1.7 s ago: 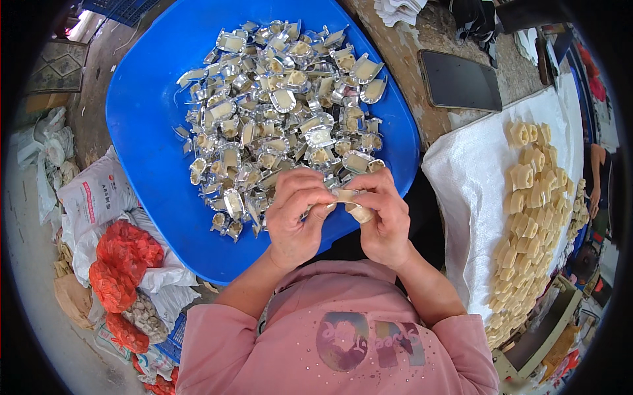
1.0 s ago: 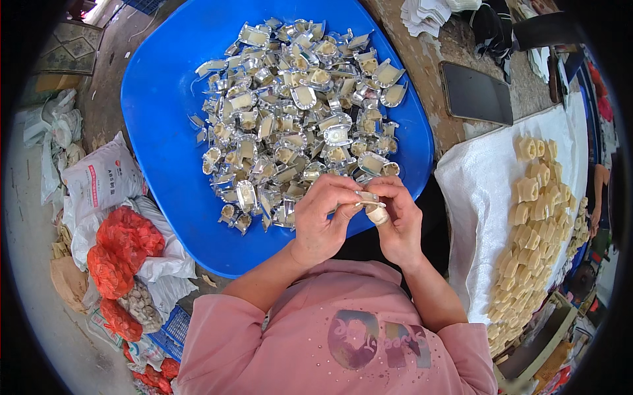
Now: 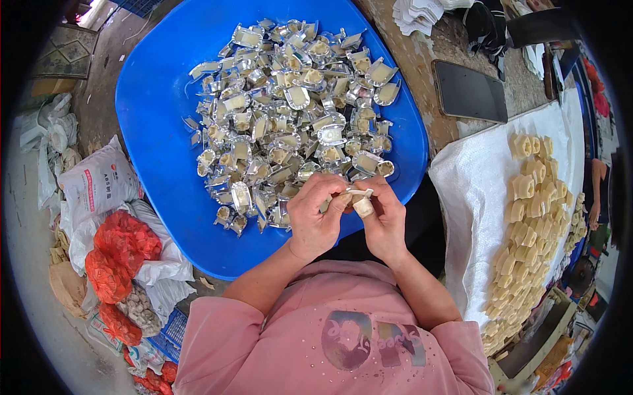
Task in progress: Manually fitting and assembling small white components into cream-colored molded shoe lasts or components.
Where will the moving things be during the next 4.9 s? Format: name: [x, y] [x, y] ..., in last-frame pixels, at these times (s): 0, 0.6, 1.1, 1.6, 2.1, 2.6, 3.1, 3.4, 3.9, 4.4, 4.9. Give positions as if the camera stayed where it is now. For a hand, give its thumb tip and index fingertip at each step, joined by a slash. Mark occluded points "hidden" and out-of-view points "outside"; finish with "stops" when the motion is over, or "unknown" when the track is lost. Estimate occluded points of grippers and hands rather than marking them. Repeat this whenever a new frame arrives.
silver-edged cream plastic piece: hidden hidden hidden hidden [363, 128] [359, 194] [376, 205] [380, 211] [389, 210] [380, 218] [380, 220]
left hand: [344, 193]/[342, 187] [327, 147]/[337, 120] [317, 157]/[320, 133] [359, 137]/[354, 125] [367, 135]/[351, 129] [340, 200]/[354, 180] [366, 216]/[369, 202] [374, 211]/[374, 209] [386, 216]/[387, 209] [377, 202]/[397, 185] [379, 209]/[398, 187]
right hand: [353, 202]/[355, 182] [362, 194]/[359, 168] [377, 161]/[383, 128] [365, 161]/[365, 137] [366, 175]/[367, 154] [374, 195]/[367, 172] [384, 214]/[397, 204] [387, 217]/[402, 213] [391, 216]/[413, 210] [393, 219]/[403, 218] [385, 223]/[396, 209]

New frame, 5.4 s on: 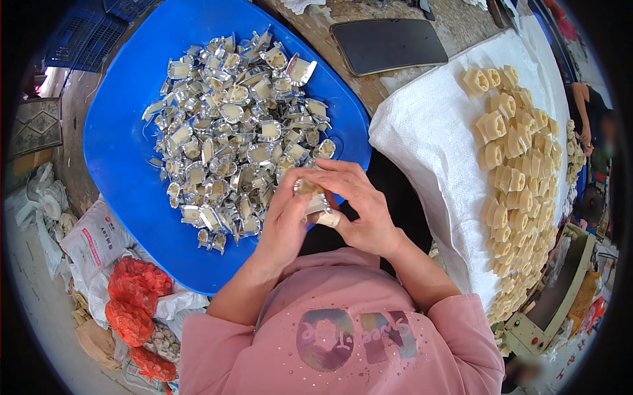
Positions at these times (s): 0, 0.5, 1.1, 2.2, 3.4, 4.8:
silver-edged cream plastic piece: [313, 197] [318, 175] [318, 175] hidden hidden hidden
left hand: [306, 190]/[319, 170] [252, 171]/[249, 143] [277, 166]/[273, 157] [238, 199]/[233, 179] [265, 228]/[249, 204] [210, 208]/[205, 186]
right hand: [317, 216]/[313, 177] [331, 151]/[327, 117] [321, 144]/[312, 110] [311, 134]/[308, 103] [292, 159]/[293, 135] [262, 132]/[258, 115]

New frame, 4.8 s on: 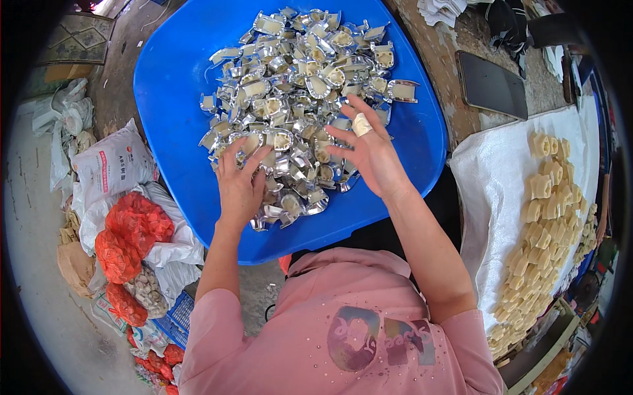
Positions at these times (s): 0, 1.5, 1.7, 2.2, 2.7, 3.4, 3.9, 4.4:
silver-edged cream plastic piece: hidden hidden [365, 149] [369, 165] [393, 194] [402, 200] [404, 196] [410, 191]
left hand: [259, 171]/[265, 146] [278, 153]/[281, 141] [262, 127]/[263, 119] [359, 178]/[372, 167] [380, 195]/[382, 184] [392, 196]/[387, 189] [396, 196]/[394, 187] [397, 199]/[400, 188]
right hand: [354, 115]/[348, 97] [349, 153]/[350, 149] [356, 151]/[356, 148] [375, 183]/[375, 179] [393, 203]/[401, 183] [398, 206]/[407, 196] [403, 202]/[410, 193] [410, 194]/[415, 190]

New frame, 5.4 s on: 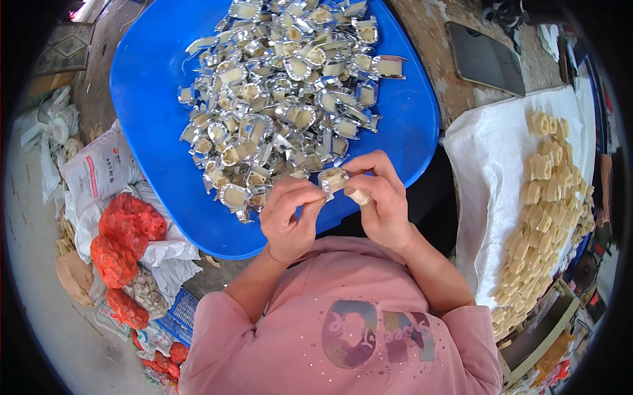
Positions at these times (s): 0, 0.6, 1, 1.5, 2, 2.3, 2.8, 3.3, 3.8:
silver-edged cream plastic piece: [333, 180] [357, 192] [360, 185] [352, 184] [383, 130] [386, 117] stops
silver-edged cream plastic piece: hidden hidden hidden hidden hidden [237, 146] [300, 161] [385, 163] [379, 177]
silver-edged cream plastic piece: hidden hidden hidden hidden hidden hidden [323, 147] [347, 174] hidden
left hand: [318, 194]/[316, 191] [352, 197]/[346, 192] [356, 190]/[350, 184] [348, 180]/[349, 176] [253, 173]/[253, 162] [235, 159]/[234, 150] [281, 170]/[278, 155] [336, 175]/[335, 161] [366, 180]/[367, 169]
right hand: [347, 192]/[345, 184] [365, 194]/[370, 193] [361, 187]/[366, 179] [361, 178]/[362, 175] [392, 144]/[391, 128] [392, 144]/[397, 115] [349, 172]/[348, 145] [382, 175]/[387, 156] [375, 181]/[378, 172]

